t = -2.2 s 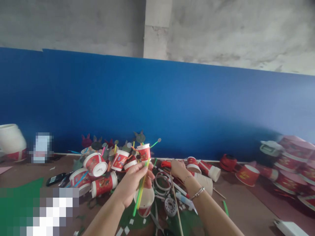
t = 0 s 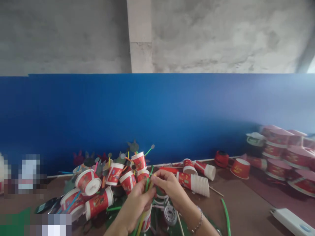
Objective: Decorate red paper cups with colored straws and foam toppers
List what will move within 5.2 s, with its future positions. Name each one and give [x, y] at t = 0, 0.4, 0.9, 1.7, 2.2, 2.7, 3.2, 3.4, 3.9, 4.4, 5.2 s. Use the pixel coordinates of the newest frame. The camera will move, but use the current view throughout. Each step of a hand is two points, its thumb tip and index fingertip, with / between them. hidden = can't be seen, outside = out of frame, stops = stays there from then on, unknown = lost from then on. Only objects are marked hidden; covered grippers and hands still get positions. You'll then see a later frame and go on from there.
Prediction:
bunch of green and yellow straws: [144, 205] [145, 208] [147, 210] [148, 210] [148, 212] [147, 218] [148, 214] [147, 209] [145, 207] [132, 194] [155, 215]
empty red paper cup: [145, 219] [145, 219] [145, 219] [145, 219] [145, 219] [145, 219] [145, 219] [145, 219] [145, 219] [140, 210] [128, 209]
left hand: [160, 185]/[156, 186] [155, 180]/[155, 189] [158, 184]/[158, 191] [159, 183]/[157, 190] [160, 185]/[157, 195] [163, 187]/[161, 198] [163, 187]/[163, 198] [159, 184]/[159, 193] [157, 181]/[155, 190] [140, 169]/[141, 175] [163, 187]/[161, 197]
right hand: [150, 176]/[154, 181] [152, 175]/[155, 182] [150, 180]/[151, 180] [156, 180]/[148, 174] [154, 181]/[148, 180] [153, 182]/[153, 185] [155, 182]/[157, 188] [157, 176]/[150, 173] [160, 178]/[150, 171] [137, 224]/[136, 196] [172, 187]/[168, 192]

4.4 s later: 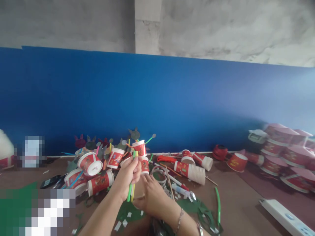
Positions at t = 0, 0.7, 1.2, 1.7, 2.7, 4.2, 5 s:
bunch of green and yellow straws: [133, 177] [153, 197] [147, 193] [144, 189] [149, 188] [151, 190] [151, 191]
small clear tape roll: [166, 198] [166, 198] [166, 198] [163, 189] [158, 173] [160, 177] [162, 177]
empty red paper cup: [139, 191] [130, 191] stops
left hand: [142, 156]/[142, 161] [162, 173]/[160, 181] [155, 170]/[153, 179] [152, 167]/[150, 175] [155, 169]/[154, 170] [155, 170]/[156, 172] [159, 170]/[156, 176]
right hand: [135, 203]/[136, 179] [170, 173]/[166, 178] [173, 186]/[172, 189] unknown

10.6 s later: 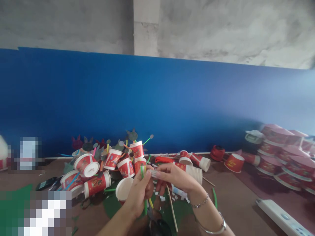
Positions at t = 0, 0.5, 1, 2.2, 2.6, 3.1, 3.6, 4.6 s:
left hand: [150, 170]/[151, 171] [152, 171]/[153, 172] [146, 167]/[149, 170] [159, 175]/[154, 177] [160, 176]/[154, 179] [159, 177]/[155, 182] [160, 176]/[153, 182] [157, 174]/[153, 182]
right hand: [153, 173]/[154, 180] [160, 178]/[155, 181] [160, 178]/[153, 178] [165, 177]/[160, 171] [164, 179]/[160, 173] [161, 178]/[158, 173] stops

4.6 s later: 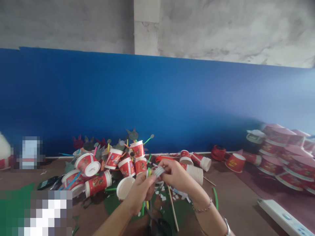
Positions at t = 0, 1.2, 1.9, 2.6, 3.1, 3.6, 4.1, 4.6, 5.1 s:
bunch of green and yellow straws: [146, 191] [146, 193] [149, 199] [139, 191] [141, 195] [141, 193] [141, 199] [148, 202] [149, 206]
small clear tape roll: [159, 172] [158, 172] [165, 187] [156, 183] [157, 183] [157, 183] [158, 185] [158, 182] [161, 180]
left hand: [158, 174]/[153, 181] [158, 171]/[153, 181] [163, 178]/[158, 183] [151, 182]/[149, 183] [151, 181]/[151, 187] [150, 180]/[150, 185] [151, 180]/[152, 182] [154, 182]/[157, 189] [159, 187]/[160, 196]
right hand: [161, 177]/[159, 174] [163, 178]/[159, 177] [164, 187]/[162, 189] [152, 189]/[155, 187] [153, 187]/[158, 188] [156, 187]/[154, 181] [155, 180]/[155, 185] [159, 176]/[155, 178] [160, 175]/[156, 173]

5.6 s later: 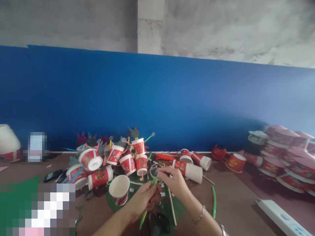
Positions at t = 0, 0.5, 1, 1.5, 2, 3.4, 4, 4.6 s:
bunch of green and yellow straws: [149, 201] [146, 197] [148, 193] [149, 192] [149, 192] [147, 193] [150, 190] [149, 188]
small clear tape roll: [161, 177] [159, 180] [158, 181] [159, 181] [159, 181] [159, 181] [159, 183] [156, 183]
left hand: [158, 182]/[159, 191] [156, 178]/[155, 186] [154, 181]/[157, 185] [153, 183]/[157, 184] [155, 183]/[158, 187] [156, 181]/[159, 181] [156, 181]/[160, 181] [153, 183]/[157, 184]
right hand: [159, 173]/[155, 173] [157, 178]/[152, 168] [156, 181]/[151, 172] [156, 180]/[153, 172] [156, 180]/[152, 175] [156, 183]/[152, 175] [155, 183]/[151, 173] [157, 185]/[148, 175]

